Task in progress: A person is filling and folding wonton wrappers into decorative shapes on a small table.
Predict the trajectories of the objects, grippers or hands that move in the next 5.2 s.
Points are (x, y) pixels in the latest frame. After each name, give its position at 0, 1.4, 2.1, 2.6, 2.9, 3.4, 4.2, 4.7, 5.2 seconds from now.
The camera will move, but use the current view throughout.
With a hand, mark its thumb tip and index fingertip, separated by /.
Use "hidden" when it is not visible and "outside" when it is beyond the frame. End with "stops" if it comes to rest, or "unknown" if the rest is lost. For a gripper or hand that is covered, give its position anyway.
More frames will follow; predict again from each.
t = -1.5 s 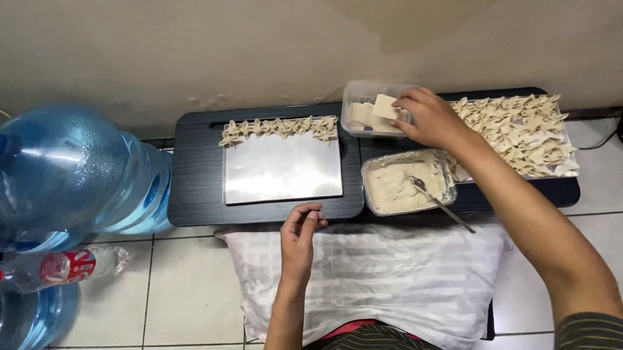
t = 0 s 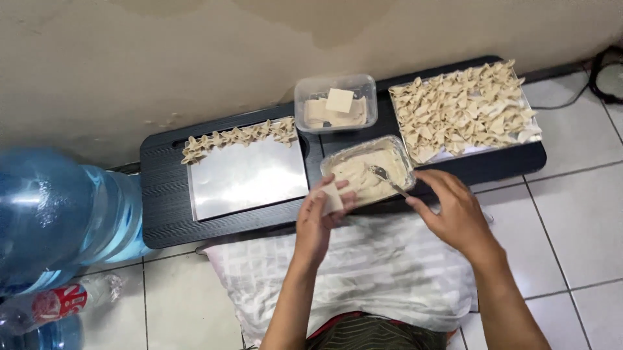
square wonton wrapper: (331, 198) (331, 194) (327, 192) (328, 194) (327, 194) (334, 196) (350, 187) (349, 192) (332, 187)
metal fork: (397, 188) (406, 163) (407, 160) (420, 156) (429, 155) (433, 151) (446, 154) (421, 167) (415, 179)
left hand: (319, 194)/(329, 176) (320, 186)/(327, 170) (317, 184)/(324, 169) (316, 184)/(321, 178) (316, 184)/(319, 184) (320, 188)/(323, 184) (337, 187)/(346, 182) (332, 190)/(342, 185) (319, 191)/(327, 183)
right hand: (411, 202)/(416, 175) (418, 151)/(404, 162) (429, 149)/(414, 154) (447, 141)/(428, 149) (458, 143)/(438, 148) (464, 139)/(443, 146) (477, 144)/(452, 147) (450, 158)/(428, 164) (431, 184)/(419, 177)

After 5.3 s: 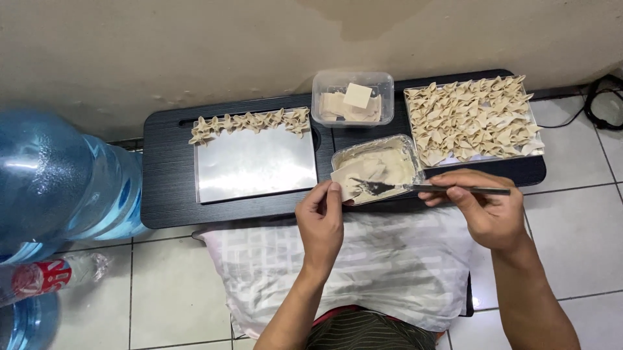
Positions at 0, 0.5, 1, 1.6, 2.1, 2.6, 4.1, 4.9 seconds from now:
metal fork: (426, 189) (427, 195) (426, 203) (421, 199) (428, 196) (430, 194) (440, 197) (433, 199)
left hand: (336, 185)/(348, 188) (338, 187)/(352, 187) (340, 192)/(354, 189) (331, 185)/(345, 192) (348, 190)/(355, 180) (347, 186)/(366, 188) (339, 189)/(346, 212) (335, 191)/(353, 192)
right hand: (448, 190)/(437, 183) (440, 202)/(434, 195) (435, 213)/(431, 199) (432, 213)/(429, 203) (442, 210)/(437, 199) (445, 205)/(439, 198) (455, 208)/(453, 193) (447, 212)/(444, 200)

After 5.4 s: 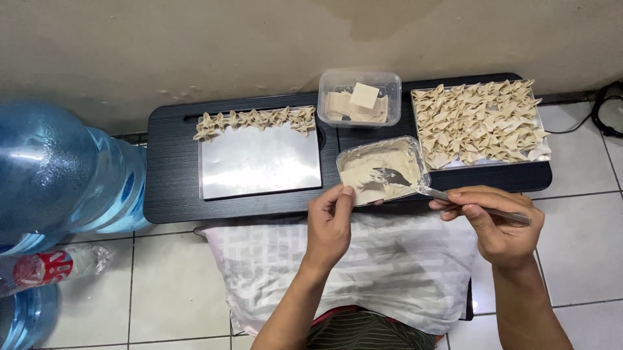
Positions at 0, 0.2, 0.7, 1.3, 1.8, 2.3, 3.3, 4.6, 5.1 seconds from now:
square wonton wrapper: (362, 186) (358, 185) (348, 180) (355, 183) (359, 180) (354, 182) (365, 198) (363, 193) (357, 191)
metal fork: (443, 195) (441, 197) (435, 196) (450, 195) (442, 202) (442, 200) (449, 202) (448, 210) (446, 206)
left hand: (349, 191)/(354, 211) (345, 192)/(355, 208) (338, 195)/(347, 219) (340, 191)/(348, 214) (350, 193)/(370, 186) (342, 193)/(365, 194) (349, 197)/(352, 221) (347, 198)/(356, 216) (340, 196)/(350, 220)
right hand: (462, 208)/(456, 198) (463, 210)/(456, 202) (459, 210)/(452, 198) (473, 202)/(466, 191) (459, 218)/(453, 208) (465, 218)/(458, 209) (475, 214)/(464, 192) (461, 225)/(459, 216) (462, 224)/(457, 213)

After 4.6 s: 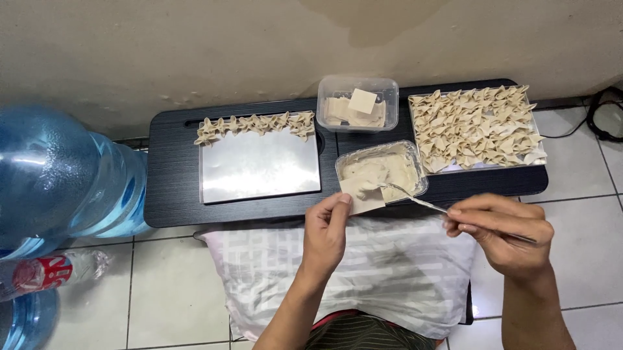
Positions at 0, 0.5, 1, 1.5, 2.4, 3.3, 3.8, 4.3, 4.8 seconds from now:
square wonton wrapper: (362, 194) (356, 192) (362, 194) (353, 188) (352, 192) (347, 191) (363, 206) (351, 198) (349, 195)
metal fork: (446, 211) (443, 208) (444, 205) (441, 204) (442, 211) (438, 212) (449, 202) (443, 211) (439, 223)
left hand: (346, 200)/(355, 218) (340, 198)/(349, 221) (345, 200)/(366, 206) (335, 196)/(360, 197) (340, 201)/(358, 203) (331, 202)/(355, 198) (347, 207)/(372, 210) (337, 199)/(368, 191) (339, 207)/(359, 212)
right hand: (459, 226)/(456, 217) (460, 225)/(455, 214) (465, 221)/(460, 204) (470, 220)/(460, 207) (456, 226)/(453, 217) (458, 228)/(451, 211) (483, 212)/(469, 208) (469, 221)/(459, 215) (453, 240)/(452, 221)

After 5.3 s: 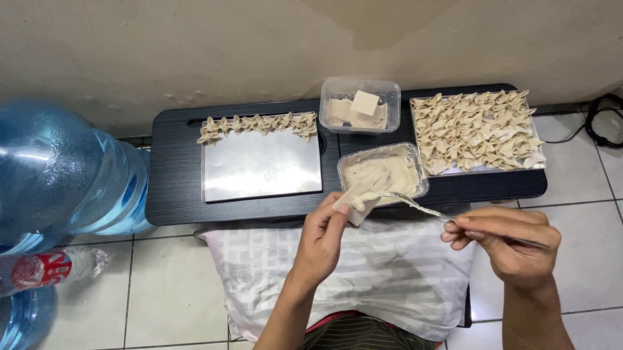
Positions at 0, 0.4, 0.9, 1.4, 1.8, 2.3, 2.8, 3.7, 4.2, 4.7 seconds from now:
square wonton wrapper: (356, 202) (354, 200) (358, 202) (354, 197) (353, 202) (349, 195) (364, 204) (348, 192) (361, 202) (354, 197)
metal fork: (446, 218) (443, 225) (447, 214) (444, 227) (443, 226) (440, 228) (444, 225) (443, 231) (440, 226) (445, 219)
left hand: (345, 208)/(360, 219) (340, 206)/(356, 210) (338, 206)/(356, 214) (345, 211)/(368, 205) (337, 205)/(362, 201) (331, 201)/(361, 196) (350, 210)/(367, 216) (339, 207)/(362, 199) (344, 208)/(352, 224) (336, 201)/(360, 192)
right hand: (467, 233)/(463, 220) (463, 243)/(456, 232) (468, 237)/(462, 225) (461, 242)/(459, 227) (461, 242)/(456, 225) (450, 249)/(450, 240) (461, 241)/(457, 226) (456, 248)/(455, 232) (458, 245)/(455, 231) (471, 234)/(462, 222)

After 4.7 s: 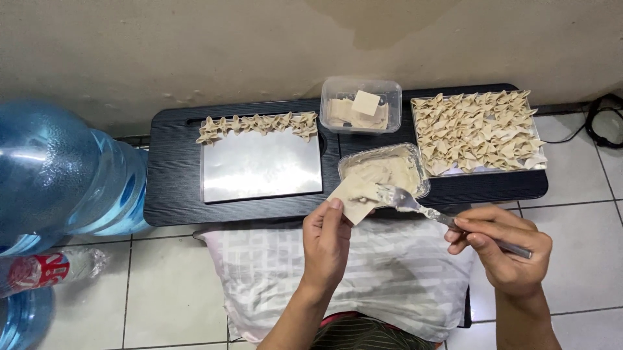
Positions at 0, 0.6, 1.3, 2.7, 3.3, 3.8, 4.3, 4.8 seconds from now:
metal fork: (446, 221) (448, 219) (450, 229) (455, 212) (439, 229) (440, 217) (443, 229) (423, 231)
left hand: (336, 202)/(361, 193) (348, 215)/(369, 215) (345, 217)/(369, 201) (345, 211)/(360, 204) (333, 208)/(352, 224) (341, 211)/(361, 214) (337, 211)/(359, 209) (325, 203)/(348, 197)
right hand: (472, 236)/(463, 224) (473, 233)/(466, 221) (464, 246)/(463, 226) (492, 220)/(477, 211) (457, 247)/(452, 232) (475, 231)/(463, 219) (460, 247)/(458, 228) (436, 246)/(433, 237)

